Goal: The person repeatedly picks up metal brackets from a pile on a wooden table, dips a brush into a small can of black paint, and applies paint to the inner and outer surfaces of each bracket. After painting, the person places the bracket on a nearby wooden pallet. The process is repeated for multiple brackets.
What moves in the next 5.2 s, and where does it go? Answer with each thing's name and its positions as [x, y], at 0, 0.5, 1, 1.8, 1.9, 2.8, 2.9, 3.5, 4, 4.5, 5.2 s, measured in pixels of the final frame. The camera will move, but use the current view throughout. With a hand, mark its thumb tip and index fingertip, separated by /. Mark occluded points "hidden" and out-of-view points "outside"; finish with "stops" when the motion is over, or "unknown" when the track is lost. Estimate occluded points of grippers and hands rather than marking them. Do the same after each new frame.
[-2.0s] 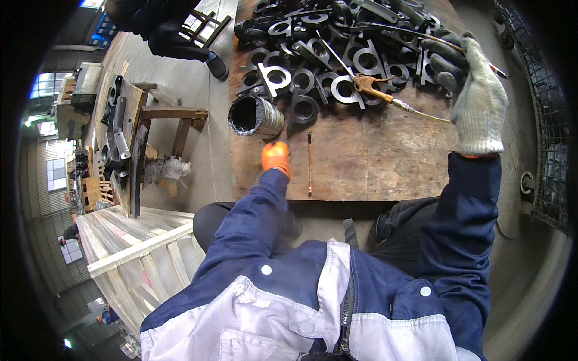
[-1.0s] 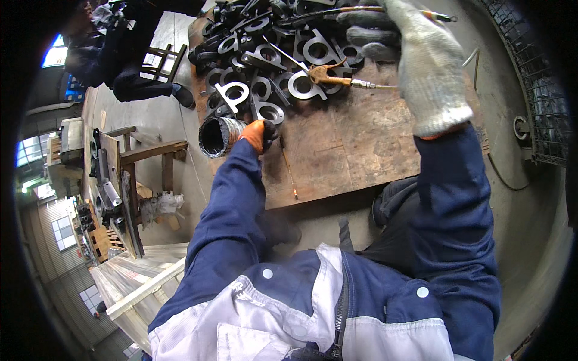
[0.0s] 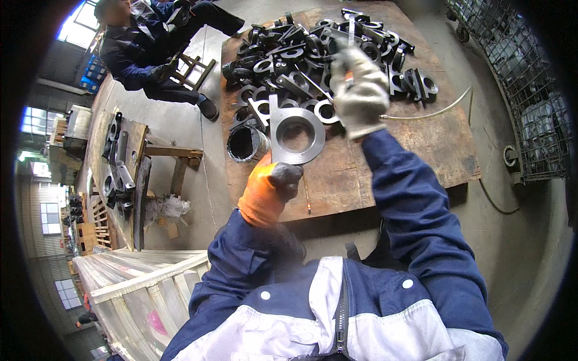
long paint brush: [350, 63] [357, 87] [342, 90] [311, 103] [310, 104] [307, 111] [323, 90] [246, 122] [240, 124] [253, 121] [246, 108]
metal ring bracket: [294, 135] [261, 130] [207, 140] [203, 146] [202, 146] [209, 146] [194, 150] [138, 179] [133, 184] [137, 178] [160, 173]
left hand: [292, 166]/[295, 157] [271, 168]/[265, 145] [205, 178]/[229, 157] [208, 187]/[247, 153] [204, 190]/[245, 154] [218, 188]/[251, 152] [204, 196]/[235, 157] [159, 185]/[163, 179] [154, 186]/[156, 185] [159, 201]/[171, 168] [177, 212]/[199, 174]
right hand: [335, 59]/[340, 45] [425, 61]/[397, 45] [402, 61]/[382, 52] [358, 84]/[334, 75] [357, 85]/[335, 74] [356, 87]/[329, 81] [387, 64]/[357, 59] [239, 127]/[246, 122] [235, 130]/[242, 126] [252, 110]/[252, 109] [297, 110]/[289, 84]

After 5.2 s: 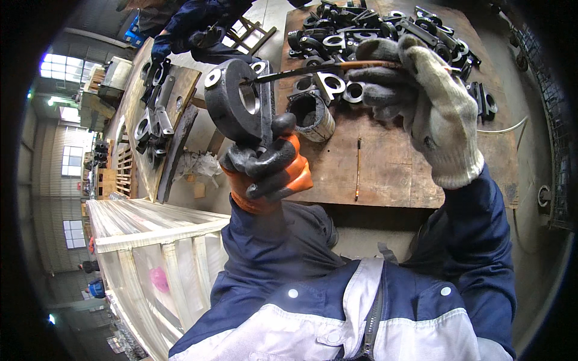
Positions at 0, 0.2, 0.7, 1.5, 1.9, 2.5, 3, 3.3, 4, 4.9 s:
long paint brush: [348, 65] [354, 72] [352, 81] [359, 72] [429, 45] [339, 125] [347, 121] [346, 129] [354, 117] [453, 59]
metal ring bracket: [240, 101] [247, 100] [248, 102] [259, 104] [255, 99] [285, 98] [284, 98] [280, 98] [287, 99] [273, 142]
left hand: [239, 162]/[285, 118] [239, 165]/[299, 120] [237, 173]/[312, 118] [236, 171]/[321, 128] [283, 145]/[297, 124] [302, 138]/[292, 119] [296, 138]/[285, 123] [295, 139]/[279, 122] [297, 144]/[285, 130] [287, 156]/[291, 160]
right hand: [403, 83]/[401, 54] [401, 83]/[401, 50] [421, 60]/[391, 55] [431, 62]/[403, 52] [508, 48]/[471, 27] [365, 136]/[353, 107] [371, 135]/[358, 108] [373, 141]/[362, 117] [375, 132]/[364, 110] [493, 83]/[492, 61]

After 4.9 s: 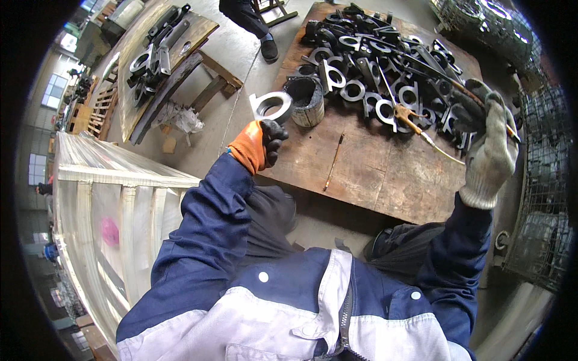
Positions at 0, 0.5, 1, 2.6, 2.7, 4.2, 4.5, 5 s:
long paint brush: [459, 88] [496, 131] [519, 146] [513, 140] [512, 140] [505, 138] [498, 131] [480, 112]
metal ring bracket: [271, 107] [278, 134] [275, 142] stops
metal ring bracket: [387, 112] [387, 112] [387, 112] [380, 112] [382, 111] [394, 160] [442, 139] [459, 108]
left hand: [276, 127]/[278, 132] [283, 138]/[282, 143] [322, 170]/[314, 166] [384, 134]/[373, 132] [385, 134]/[375, 132] [370, 169]/[372, 171] [402, 139]/[399, 143] [408, 125]/[414, 126]
right hand: [487, 118]/[492, 100] [515, 151]/[515, 139] [539, 168]/[531, 153] [534, 161]/[527, 151] [533, 161]/[526, 150] [515, 145]/[511, 138] [500, 131]/[498, 124] [481, 108]/[479, 97]

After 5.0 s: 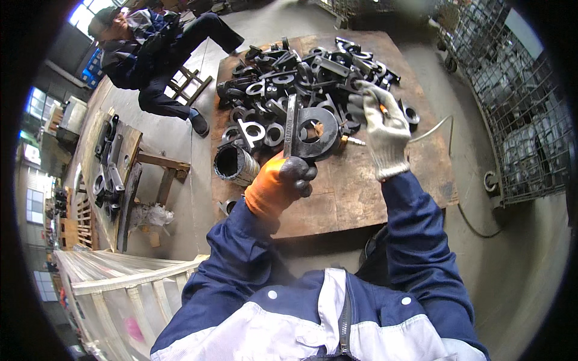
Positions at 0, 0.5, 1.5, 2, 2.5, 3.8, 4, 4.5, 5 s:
long paint brush: [372, 99] [405, 81] [323, 97] [327, 104] [339, 96] [300, 130] [299, 127] [321, 132] [358, 105]
metal ring bracket: [312, 133] [253, 110] [256, 113] [255, 114] [254, 116] [218, 105] stops
left hand: [299, 162]/[308, 157] [242, 147]/[252, 135] [245, 142]/[278, 133] [239, 144]/[235, 153] [235, 149]/[231, 166] [226, 141]/[193, 118] [227, 144]/[196, 116] [229, 144]/[202, 120] [231, 140]/[209, 118]
right hand: [370, 95]/[366, 85] [453, 77]/[441, 67] [349, 91]/[343, 78] [352, 92]/[345, 79] [392, 84]/[377, 76] [337, 158]/[329, 142] [339, 153]/[334, 137] [362, 136]/[349, 123] [395, 113]/[373, 90]

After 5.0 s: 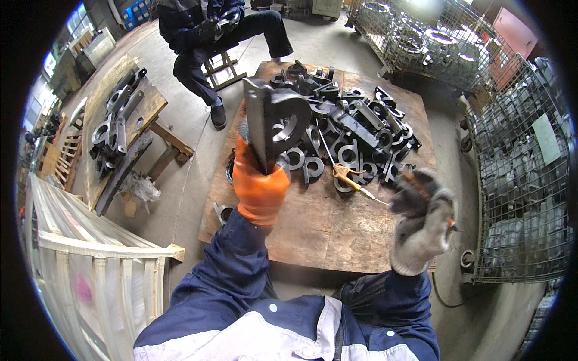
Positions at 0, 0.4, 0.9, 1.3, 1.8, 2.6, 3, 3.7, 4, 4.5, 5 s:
long paint brush: [415, 185] [398, 145] [360, 157] [370, 165] [347, 126] [276, 154] [334, 155] [417, 161] [401, 165] [377, 198] [391, 194]
metal ring bracket: [275, 122] [295, 148] [306, 177] [314, 189] [326, 205] [323, 225] [325, 218] [311, 225] [280, 216] [173, 196] [180, 198]
left hand: [274, 159]/[262, 127] [274, 179]/[318, 172] [286, 201]/[328, 230] [317, 231]/[319, 242] [310, 259]/[305, 259] [303, 274]/[311, 263] [297, 270]/[306, 263] [280, 251]/[317, 274] [228, 251]/[242, 271] [157, 268]/[167, 264] [182, 198]/[190, 199]
right hand: [443, 204]/[430, 176] [386, 164]/[392, 153] [346, 170]/[352, 146] [351, 172]/[363, 156] [334, 211]/[334, 157] [324, 204]/[304, 188] [345, 189]/[332, 152] [398, 187]/[408, 169] [420, 207]/[420, 188] [426, 236]/[418, 215] [423, 221]/[414, 206]

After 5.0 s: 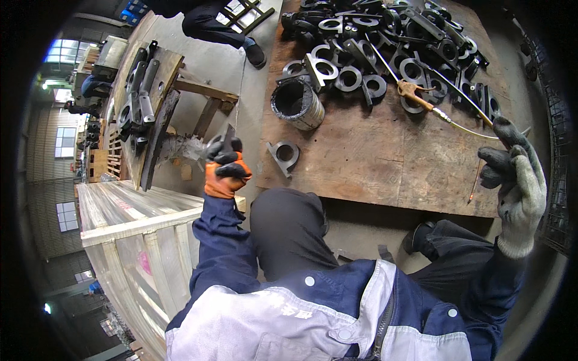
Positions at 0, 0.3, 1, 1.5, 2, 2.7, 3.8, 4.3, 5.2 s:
long paint brush: [479, 112] [472, 108] [501, 108] [488, 90] [477, 87] [490, 74] [302, 88] [289, 78] [354, 60]
metal ring bracket: [223, 147] [278, 159] [319, 164] stops
metal ring bracket: [322, 70] [322, 70] [322, 70] [322, 70] [322, 70] [321, 67] [148, 78] [112, 101] [131, 66]
left hand: [225, 147]/[234, 146] [280, 175]/[277, 177] [316, 153]/[312, 153] [345, 81]/[348, 90] [312, 91]/[323, 85] [361, 71]/[360, 79] [187, 76]/[192, 96] [174, 90]/[173, 72] [205, 78]/[211, 75]
right hand: [521, 156]/[507, 132] [517, 151]/[502, 128] [533, 156]/[523, 133] [525, 128]/[508, 104] [509, 113]/[492, 96] [518, 106]/[505, 89] [293, 91]/[297, 87] [287, 84]/[292, 82] [364, 47]/[359, 46]

